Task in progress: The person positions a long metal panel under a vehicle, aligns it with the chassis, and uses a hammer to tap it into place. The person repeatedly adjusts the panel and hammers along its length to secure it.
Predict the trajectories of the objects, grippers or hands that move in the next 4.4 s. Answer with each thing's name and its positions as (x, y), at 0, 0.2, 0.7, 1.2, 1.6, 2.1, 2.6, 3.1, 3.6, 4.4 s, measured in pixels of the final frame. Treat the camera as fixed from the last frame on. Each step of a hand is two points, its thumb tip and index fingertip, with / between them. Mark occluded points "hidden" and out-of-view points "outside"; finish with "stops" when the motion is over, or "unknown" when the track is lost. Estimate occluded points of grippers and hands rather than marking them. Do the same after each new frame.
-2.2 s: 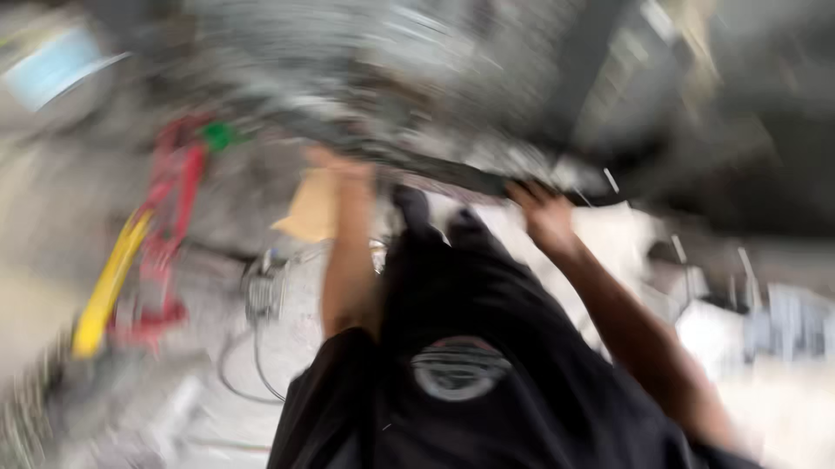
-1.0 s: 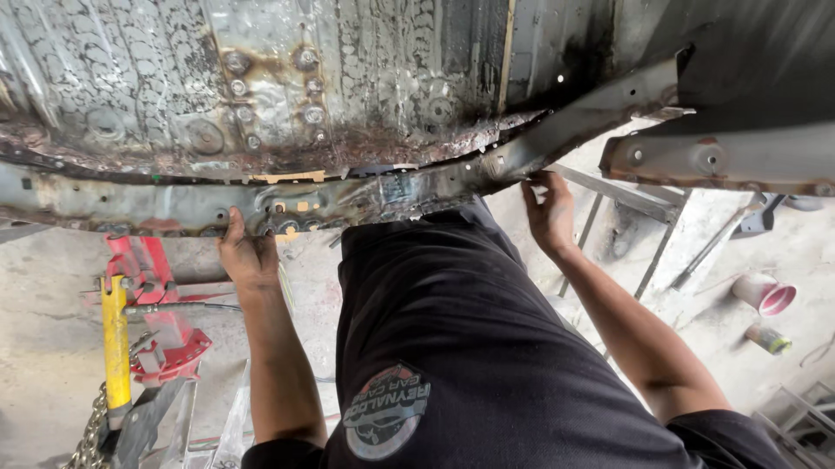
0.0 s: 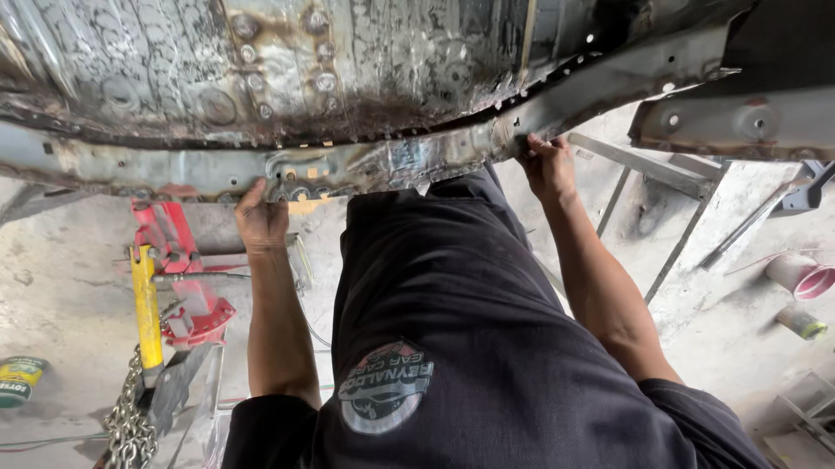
long curved grey metal panel: (333, 169) (336, 170) (331, 155) (335, 145) (335, 151) (335, 146) (335, 166) (341, 170) (341, 172) (356, 176)
left hand: (262, 180)/(259, 170) (263, 187)/(260, 179) (202, 158)/(187, 148) (205, 147)/(182, 139) (213, 155)/(182, 142) (197, 143)/(182, 139) (221, 180)/(202, 167) (220, 186)/(204, 167) (223, 190)/(239, 199) (392, 142)/(377, 136)
right hand: (532, 137)/(541, 135) (537, 132)/(539, 135) (533, 120)/(530, 106) (537, 118)/(534, 117) (533, 116)/(531, 114) (526, 108)/(522, 105) (537, 132)/(532, 131) (541, 139)/(542, 139) (538, 138)/(537, 137) (513, 137)/(515, 135)

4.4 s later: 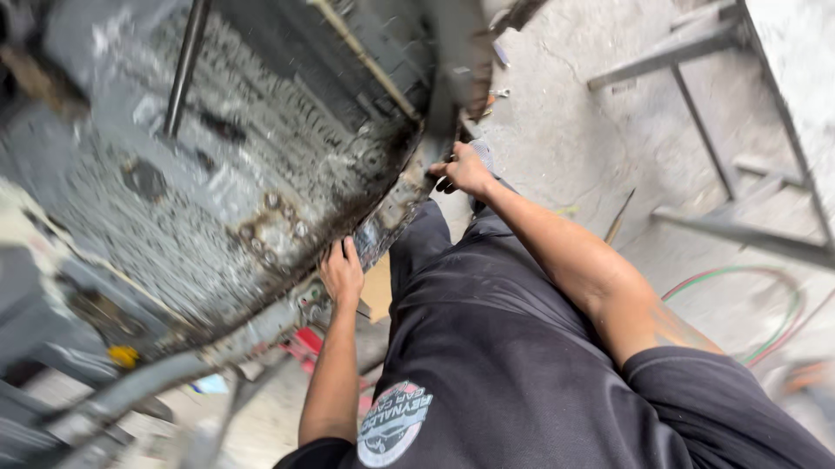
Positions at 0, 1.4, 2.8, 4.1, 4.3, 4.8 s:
long curved grey metal panel: (333, 280) (309, 288) (305, 301) (304, 307) (295, 314) (291, 325)
left hand: (349, 238)/(345, 239) (390, 258)/(363, 219) (373, 283)/(357, 245) (371, 288)/(356, 247) (359, 301)/(343, 264) (355, 307)/(337, 273)
right hand: (430, 167)/(436, 161) (452, 140)/(460, 89) (439, 141)/(437, 116) (449, 135)/(447, 124) (439, 151)/(446, 135) (433, 183)/(442, 128)

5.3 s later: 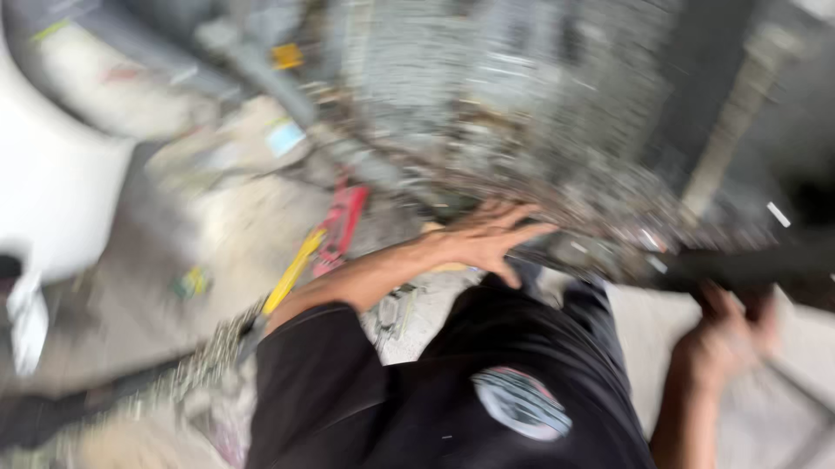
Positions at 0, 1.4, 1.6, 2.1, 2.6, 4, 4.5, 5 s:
long curved grey metal panel: (489, 232) (464, 212) (452, 214) (458, 215) (479, 230) (476, 235) (484, 243) (481, 252)
left hand: (514, 280)/(543, 222) (324, 169)/(326, 179) (318, 165)/(317, 165) (323, 159)/(330, 160) (357, 169)/(354, 162) (314, 149)/(320, 159) (331, 156)/(343, 159) (328, 177)/(340, 176)
right hand: (711, 291)/(743, 267) (780, 287)/(794, 269) (761, 289)/(793, 276) (752, 302)/(780, 299) (707, 289)/(725, 291) (553, 291)/(562, 238) (545, 298)/(552, 243) (546, 302)/(566, 251)

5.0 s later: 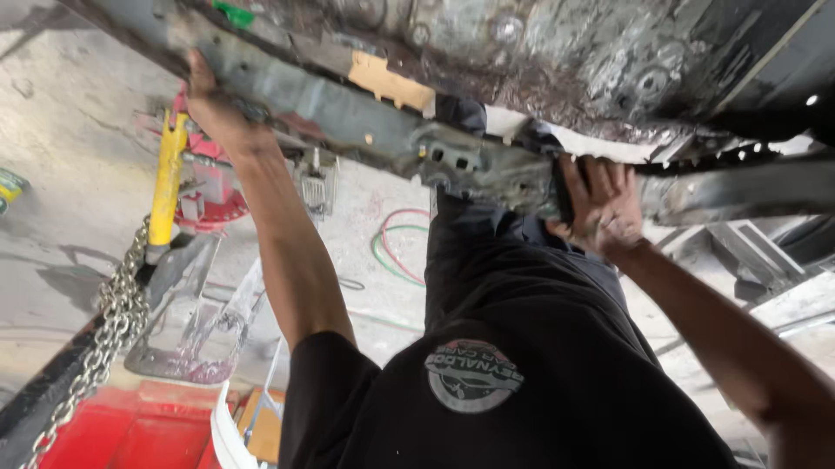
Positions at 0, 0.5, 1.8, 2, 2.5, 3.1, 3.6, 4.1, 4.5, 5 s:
long curved grey metal panel: (483, 169) (478, 138) (460, 138) (463, 139) (463, 141) (470, 153) (468, 161) (472, 157) (480, 149) (462, 152)
left hand: (191, 53)/(210, 42) (192, 3)/(198, 2) (465, 113)/(457, 96) (462, 109)/(453, 92) (459, 113)/(455, 94) (474, 135)/(465, 112) (473, 144)/(464, 125) (468, 139)/(464, 122) (465, 138)/(457, 123) (475, 120)/(478, 91)
right hand: (556, 219)/(581, 154) (559, 206)/(581, 134) (515, 200)/(543, 132) (514, 195)/(541, 129) (510, 199)/(544, 131) (716, 223)/(717, 213) (750, 206)/(749, 207) (750, 206)/(753, 204) (755, 198)/(751, 200) (680, 190)/(672, 196)

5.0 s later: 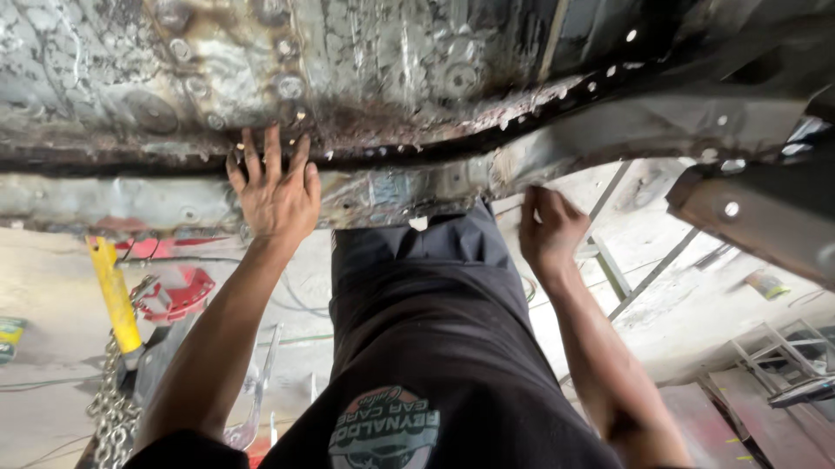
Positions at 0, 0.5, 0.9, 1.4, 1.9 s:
left hand: (311, 168)/(303, 140) (307, 162)/(303, 130) (309, 158)/(301, 119) (298, 157)/(287, 123) (404, 139)/(391, 110)
right hand: (530, 169)/(529, 176) (461, 133)/(472, 109) (461, 130)/(471, 101) (451, 132)/(464, 106) (445, 130)/(460, 104)

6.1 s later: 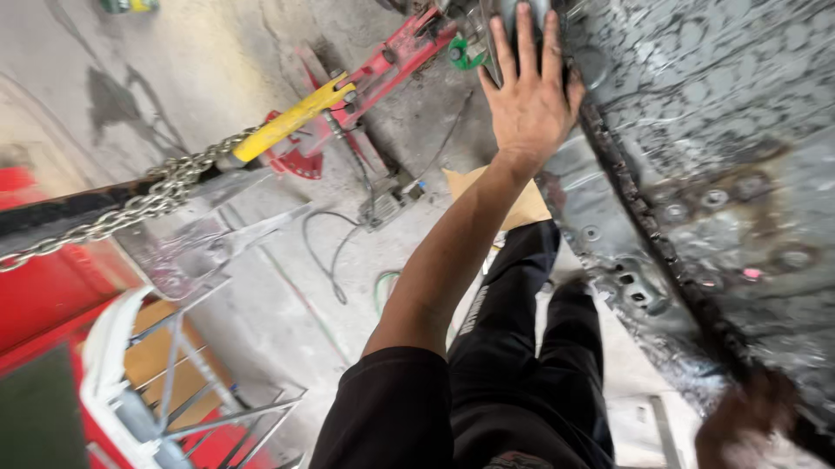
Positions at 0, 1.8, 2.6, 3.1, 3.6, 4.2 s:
long curved grey metal panel: (646, 306) (592, 256) (668, 317) (676, 292) (642, 296) (639, 299)
right hand: (711, 364)/(762, 355) (572, 295)/(619, 250) outside outside outside outside

